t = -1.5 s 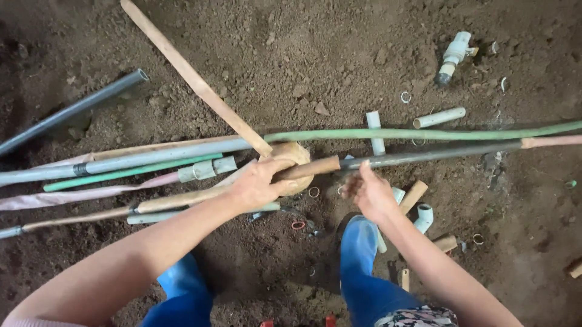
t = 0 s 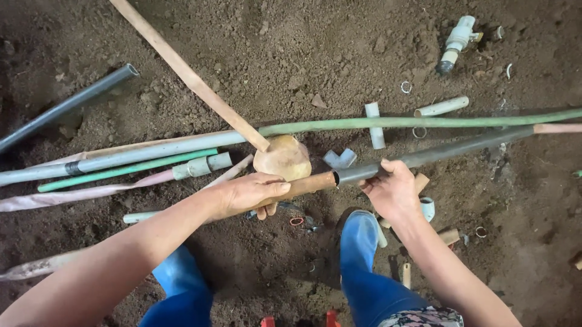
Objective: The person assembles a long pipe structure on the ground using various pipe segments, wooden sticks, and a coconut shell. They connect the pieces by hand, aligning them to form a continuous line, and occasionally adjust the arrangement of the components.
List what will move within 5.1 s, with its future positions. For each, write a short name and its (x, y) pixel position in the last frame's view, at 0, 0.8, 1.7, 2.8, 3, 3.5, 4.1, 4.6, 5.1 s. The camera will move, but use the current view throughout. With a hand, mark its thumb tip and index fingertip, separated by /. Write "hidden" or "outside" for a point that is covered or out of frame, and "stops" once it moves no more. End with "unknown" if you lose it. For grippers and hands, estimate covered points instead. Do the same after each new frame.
tan hose with brown pipe end: (205, 212) (181, 198) (158, 182) (150, 191) (149, 191) (134, 203) (118, 226) (130, 221) (157, 193)
dark gray pipe with pink hose: (436, 153) (430, 154) (420, 135) (511, 114) (447, 116) (380, 143) (356, 158) (387, 156) (388, 132)
left hand: (287, 186)/(291, 194) (302, 191)/(298, 173) (287, 161)/(282, 141) (273, 165)/(270, 148) (277, 163)/(274, 143) (259, 176)/(247, 150) (268, 207)/(267, 188) (271, 203)/(273, 187) (286, 157)/(284, 142)
right hand: (383, 163)/(380, 166) (368, 160)/(366, 165) (368, 131)/(362, 145) (533, 104)/(560, 115) (466, 108)/(491, 113) (410, 123)/(415, 129) (456, 117)/(440, 128) (553, 102)/(547, 103) (550, 99)/outside

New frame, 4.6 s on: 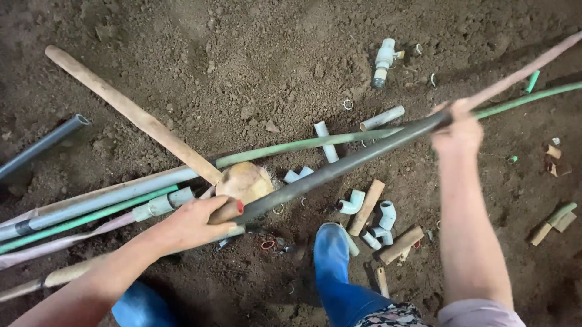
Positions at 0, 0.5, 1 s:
tan hose with brown pipe end: (84, 268) (114, 235) (122, 234)
dark gray pipe with pink hose: (341, 166) (340, 144) (334, 147)
left hand: (233, 227)/(235, 212) (245, 180)/(242, 167) (233, 202)/(234, 175)
right hand: (462, 102)/(458, 103) (461, 100)/(495, 105) (351, 128)/(359, 120)

